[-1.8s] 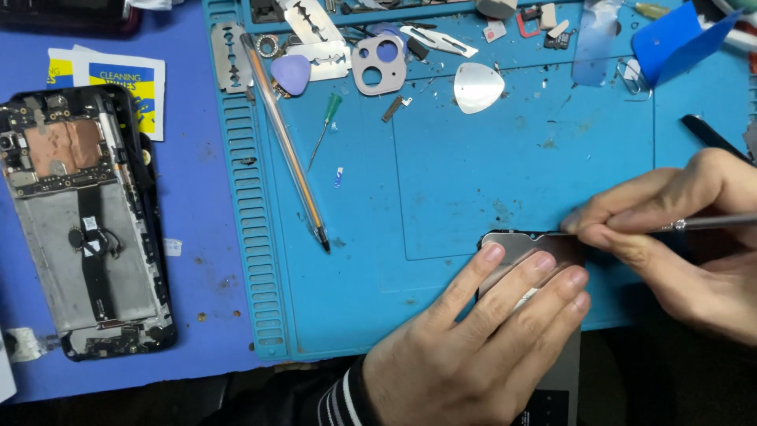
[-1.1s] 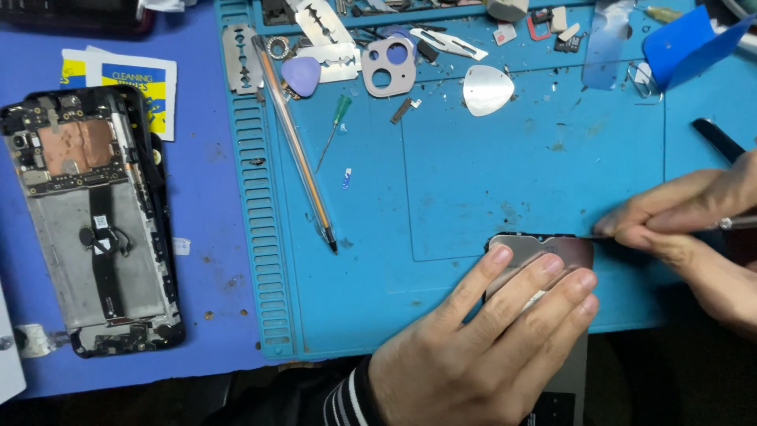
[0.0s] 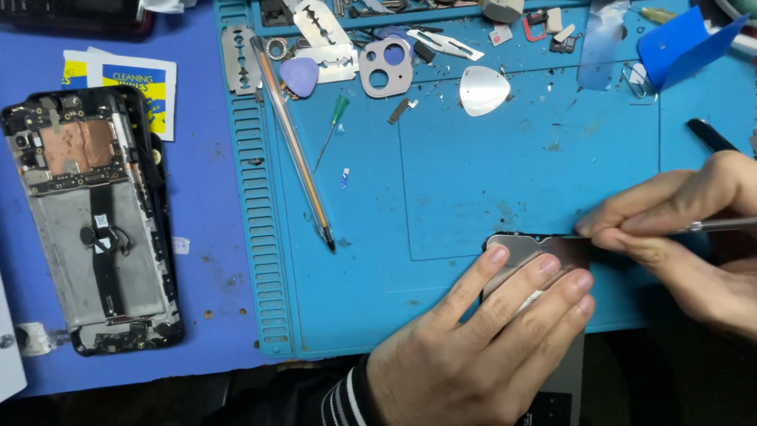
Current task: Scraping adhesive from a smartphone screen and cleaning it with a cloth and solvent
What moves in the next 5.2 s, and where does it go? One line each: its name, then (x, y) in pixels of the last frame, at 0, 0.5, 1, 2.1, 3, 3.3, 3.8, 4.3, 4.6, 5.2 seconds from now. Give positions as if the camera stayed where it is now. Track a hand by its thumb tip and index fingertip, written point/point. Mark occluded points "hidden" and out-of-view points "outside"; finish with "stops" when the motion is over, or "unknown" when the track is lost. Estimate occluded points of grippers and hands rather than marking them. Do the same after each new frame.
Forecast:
smartphone screen with silver back: (536, 335) (535, 335) (533, 338) (534, 337) (536, 338) (536, 339) (534, 337) (534, 346) (531, 350) (533, 358)
metal-handled scraper knife: (691, 227) (701, 230) (704, 233) (699, 229) (685, 246) (694, 250) (678, 250) outside (645, 227) (591, 225)
left hand: (564, 346)/(591, 304) (567, 341)/(589, 305) (557, 356)/(589, 306) (558, 349)/(591, 304) (559, 352)/(591, 307) (558, 354)/(589, 307) (557, 353)/(588, 306) (563, 355)/(591, 314) (563, 349)/(588, 314) (556, 359)/(593, 316)
right hand: (606, 235)/(650, 238) (605, 233)/(600, 238) (615, 240)/(665, 240) (606, 232)/(660, 238) (594, 249)/(639, 249) (604, 250)/(645, 251) (591, 252)/(631, 252) outside/(693, 209) (592, 230)/(562, 201) (566, 224)/(580, 204)

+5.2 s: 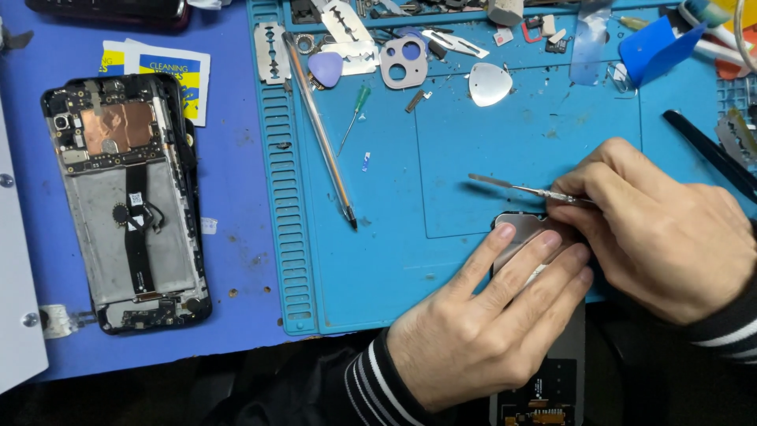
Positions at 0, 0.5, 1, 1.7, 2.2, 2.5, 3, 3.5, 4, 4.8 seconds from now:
smartphone screen with silver back: (539, 316) (539, 314) (541, 301) stops
metal-handled scraper knife: (582, 202) (651, 172) (657, 178) (667, 189) (669, 192) (674, 190) (671, 194) (660, 190) (668, 187) (669, 185)
left hand: (560, 312)/(590, 275) (566, 307)/(589, 274) (570, 301)/(586, 268) (563, 305)/(580, 269) stops
right hand: (560, 203)/(572, 184) (618, 172)/(642, 173) (657, 180)/(622, 188) (615, 182)/(644, 184) (607, 193)/(620, 197) (606, 183)/(594, 202) (602, 191)/(596, 209) (585, 195)/(619, 189) (599, 182)/(592, 199) (596, 179)/(586, 201)

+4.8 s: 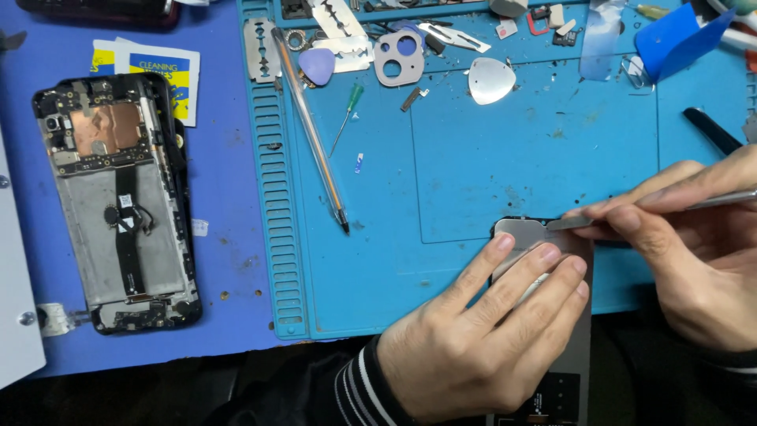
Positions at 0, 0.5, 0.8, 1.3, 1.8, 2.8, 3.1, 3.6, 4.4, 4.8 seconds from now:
smartphone screen with silver back: (541, 324) (536, 324) (539, 324) (540, 324) (538, 323) (545, 341) (541, 340) (537, 332) stops
metal-handled scraper knife: (691, 205) (686, 210) (691, 211) (692, 206) (695, 192) (745, 221) (696, 202) (684, 208) (672, 216) (717, 211)
right hand: (609, 194)/(596, 217) (596, 201)/(589, 221) (604, 203)/(613, 218) (612, 202)/(601, 217) (659, 196)/(686, 170) (710, 207)/(679, 215) (659, 200)/(680, 186) (614, 201)/(641, 207) (599, 216)/(640, 214) (674, 184)/(664, 203)

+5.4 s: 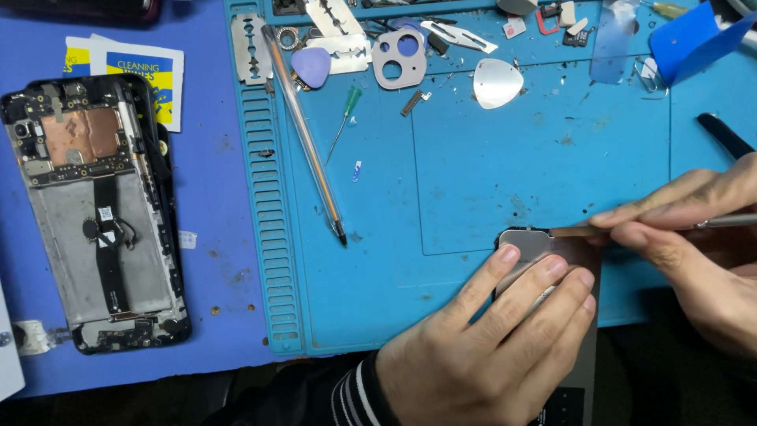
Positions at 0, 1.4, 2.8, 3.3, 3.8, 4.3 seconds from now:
metal-handled scraper knife: (698, 224) (691, 215) (680, 208) (676, 203) (674, 213) (661, 205)
left hand: (584, 328)/(592, 304) (583, 327)/(589, 308) (582, 327)/(585, 313) (581, 333)/(588, 311) (574, 338)/(590, 311) (573, 340)/(589, 307)
right hand: (629, 233)/(626, 237) (608, 212)/(603, 225) (606, 208)/(648, 210) (590, 204)/(595, 218) (586, 208)/(584, 224) (577, 202)/(630, 206)

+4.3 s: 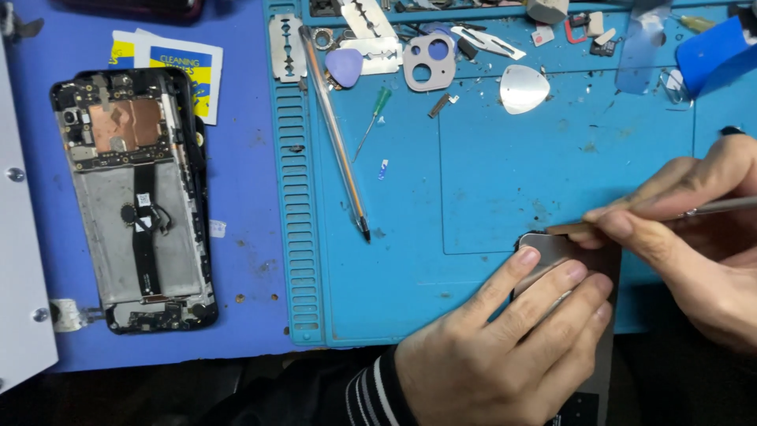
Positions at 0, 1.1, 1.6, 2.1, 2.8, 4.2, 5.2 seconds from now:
smartphone screen with silver back: (563, 341) (559, 340) (562, 341) (566, 344) (563, 343) (568, 347) (491, 371)
metal-handled scraper knife: (686, 213) (665, 209) (685, 214) (704, 221) (704, 216) (696, 217) (726, 238)
left hand: (592, 345)/(609, 313) (592, 348)/(602, 319) (592, 345)/(607, 317) (597, 345)/(611, 317) (599, 343)/(607, 320) (595, 357)/(610, 321) outside
right hand: (598, 208)/(654, 213) (585, 213)/(634, 213) (596, 206)/(647, 211) (612, 210)/(620, 230) (620, 214)/(672, 216) (610, 225)/(659, 225) (645, 230)/(693, 235)

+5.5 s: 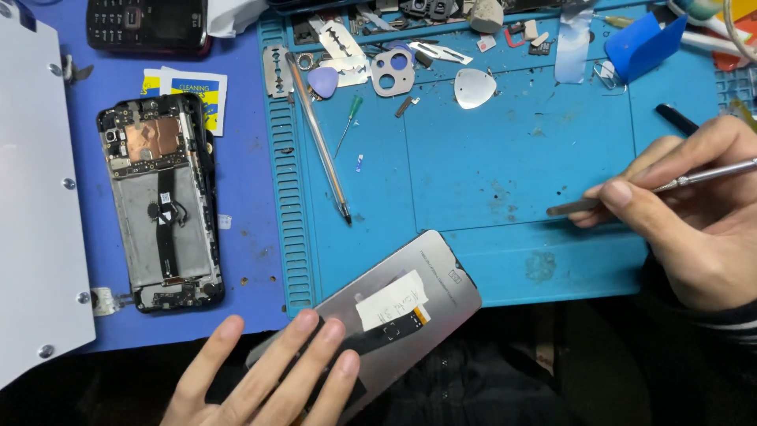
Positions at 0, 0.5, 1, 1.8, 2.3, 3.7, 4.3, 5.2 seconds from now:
smartphone screen with silver back: (369, 328) (464, 268) (458, 264) (445, 258) stops
metal-handled scraper knife: (674, 185) (725, 170) (696, 185) (672, 216) (678, 238) (676, 228) (660, 230) (656, 235)
left hand: (344, 386)/(354, 348) (419, 294)/(447, 252) (518, 316)/(532, 286) (544, 258)/(541, 250) (549, 257)/(530, 269) (546, 253)/(533, 271) (544, 259)/(528, 273) (543, 261)/(527, 277)
right hand: (606, 182)/(648, 169) (666, 154)/(665, 166) (638, 173)/(668, 169) (621, 224)/(644, 203) (630, 261)/(592, 246) (633, 218)/(642, 233) (603, 224)/(596, 233) (586, 221)/(579, 240)

